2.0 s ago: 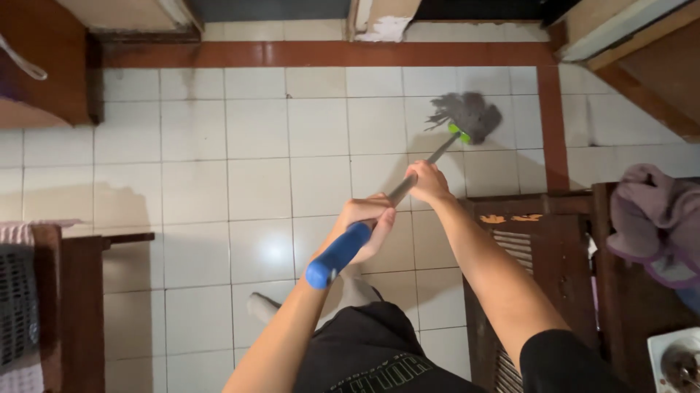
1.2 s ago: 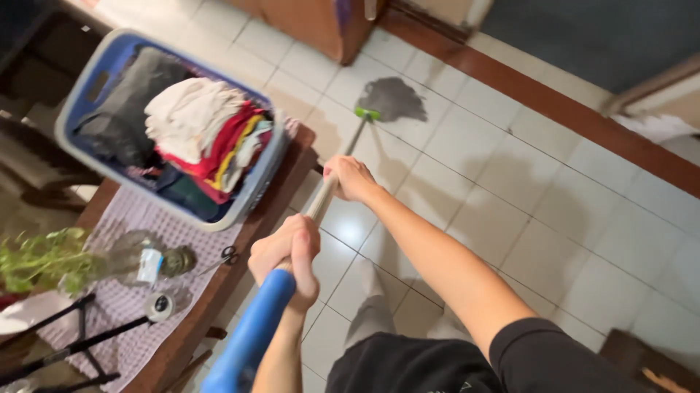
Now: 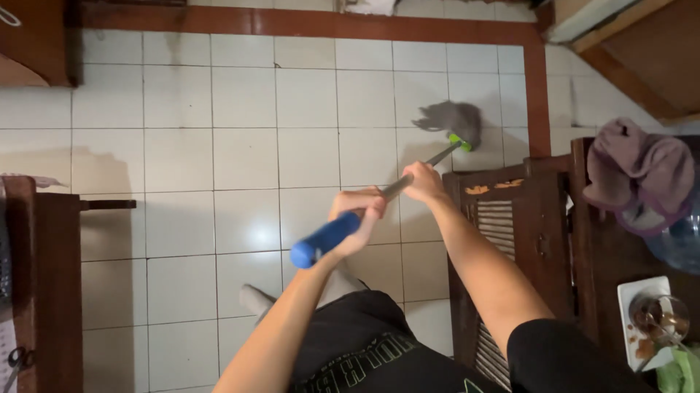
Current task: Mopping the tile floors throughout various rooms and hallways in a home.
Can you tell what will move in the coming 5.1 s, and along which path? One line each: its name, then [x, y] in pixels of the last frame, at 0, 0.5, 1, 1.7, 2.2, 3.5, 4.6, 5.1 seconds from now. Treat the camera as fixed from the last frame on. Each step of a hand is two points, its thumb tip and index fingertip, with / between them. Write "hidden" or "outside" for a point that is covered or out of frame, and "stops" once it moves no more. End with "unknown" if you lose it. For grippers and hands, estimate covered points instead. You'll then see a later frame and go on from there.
string mop with green head and long metal handle: [458, 143] [271, 147] outside [219, 234] [450, 216] [103, 286] outside outside
left hand: [377, 203]/[375, 217] [187, 263]/[182, 289] outside outside [360, 306]/[364, 321] outside outside outside
right hand: [403, 182]/[403, 184] [268, 191]/[273, 191] [33, 260]/[32, 257] [215, 268]/[217, 262] [390, 233]/[391, 232] [144, 307]/[143, 307] outside outside

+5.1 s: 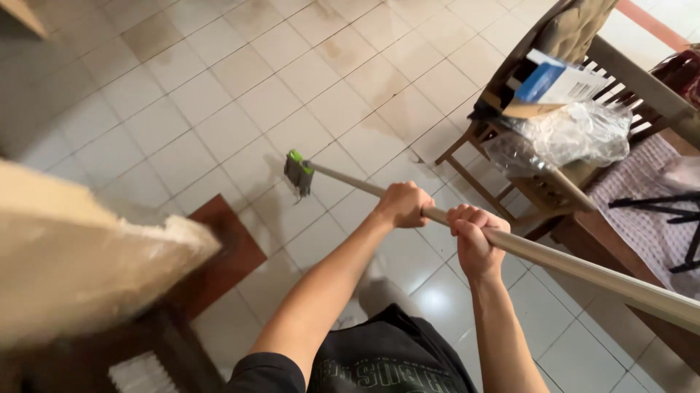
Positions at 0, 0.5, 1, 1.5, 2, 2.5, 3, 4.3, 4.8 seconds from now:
string mop with green head and long metal handle: [301, 164] outside outside outside outside outside outside outside outside
left hand: [423, 217]/[426, 217] [393, 73]/[395, 68] outside outside outside outside outside outside outside
right hand: [458, 223]/[472, 239] [390, 31]/[403, 40] outside outside outside outside outside outside outside

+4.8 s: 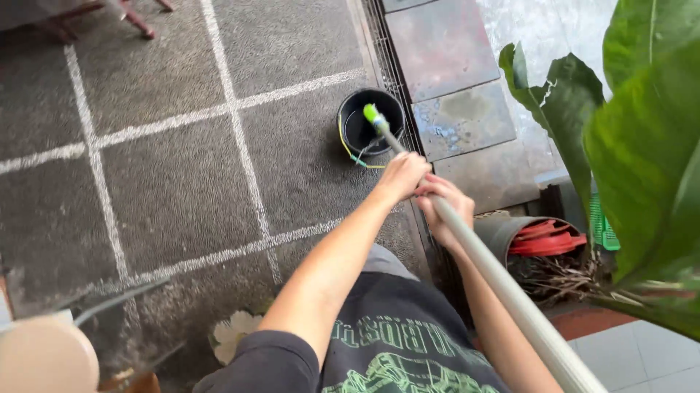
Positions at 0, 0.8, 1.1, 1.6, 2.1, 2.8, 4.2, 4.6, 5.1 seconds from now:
string mop with green head and long metal handle: [374, 117] [354, 61] [359, 28] [367, 46] [367, 24] [357, 57] [345, 75] [354, 28] [358, 30]
left hand: [426, 183]/[424, 177] [374, 115]/[378, 117] [377, 112]/[381, 103] [371, 117]/[385, 105] [392, 103]/[403, 67] [371, 125]/[383, 105] [356, 123]/[371, 101] [412, 76]/[419, 57] [412, 85]/[408, 82]
right hand: [423, 196]/[423, 189] [371, 97]/[370, 94] [374, 72]/[373, 70] [376, 98]/[375, 94] [428, 50]/[421, 51] [376, 100]/[375, 98] [363, 112]/[363, 109] outside/[434, 12] [434, 8]/[427, 24]

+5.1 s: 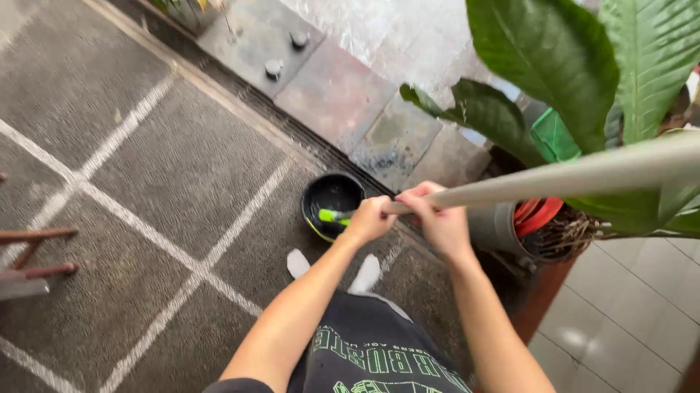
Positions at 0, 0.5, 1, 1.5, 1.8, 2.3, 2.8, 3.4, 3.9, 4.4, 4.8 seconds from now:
string mop with green head and long metal handle: [332, 217] [316, 206] [315, 194] [329, 197] [340, 199] [330, 206] [348, 203] [358, 205] [368, 209] [376, 216] [376, 215]
left hand: [395, 213]/[389, 212] [376, 234]/[375, 229] [347, 224]/[341, 214] [337, 226]/[335, 226] [349, 235]/[348, 234] [338, 223]/[338, 223] [347, 230]/[345, 232] [370, 210]/[376, 216] [321, 207]/[362, 187] [329, 195]/[355, 178] [348, 188]/[361, 191]
right hand: [407, 194]/[405, 203] [366, 231]/[372, 221] [363, 217]/[366, 217] [360, 220]/[367, 220] [379, 230]/[384, 228] [352, 223]/[355, 221] [392, 245]/[398, 247] [386, 245]/[388, 245] [380, 243]/[389, 246] [384, 249]/[389, 250] [385, 248]/[387, 245]

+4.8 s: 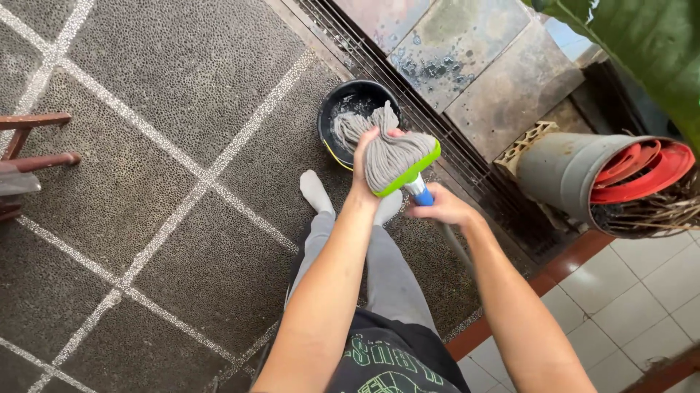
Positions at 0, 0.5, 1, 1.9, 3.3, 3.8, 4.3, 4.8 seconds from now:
string mop with green head and long metal handle: [407, 170] [417, 191] [426, 198] [432, 196] [410, 218] [418, 208] [389, 219] [393, 229]
left hand: [373, 127]/[390, 135] [389, 136]/[403, 142] [397, 134]/[406, 141] [391, 124]/[406, 140] [408, 159]/[406, 158] [416, 150]/[409, 145] [396, 175]/[368, 143] [399, 176]/[361, 148]
right hand: [410, 216]/[414, 209] [405, 122]/[344, 109] [366, 127]/[375, 132] [365, 127]/[385, 108] [354, 100]/[366, 105] [371, 81]/[384, 82] [358, 72]/[372, 73] [345, 63]/[347, 71]

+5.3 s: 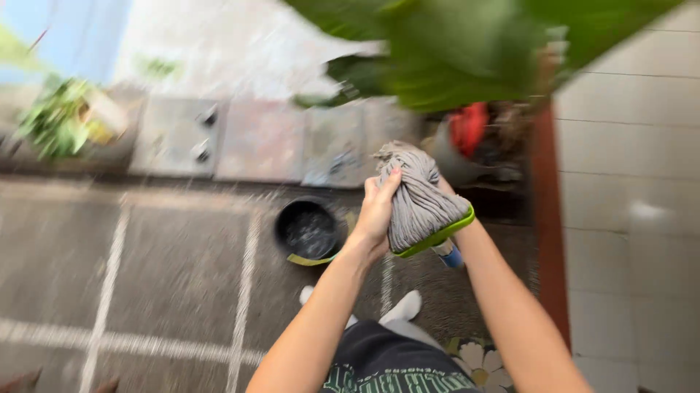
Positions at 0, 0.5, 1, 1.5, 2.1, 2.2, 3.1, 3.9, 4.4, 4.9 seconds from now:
string mop with green head and long metal handle: [434, 233] outside outside outside outside outside outside outside outside outside
left hand: [394, 171]/[395, 175] outside outside outside outside outside outside outside outside outside
right hand: [425, 157]/[398, 170] outside outside outside outside outside outside outside outside outside

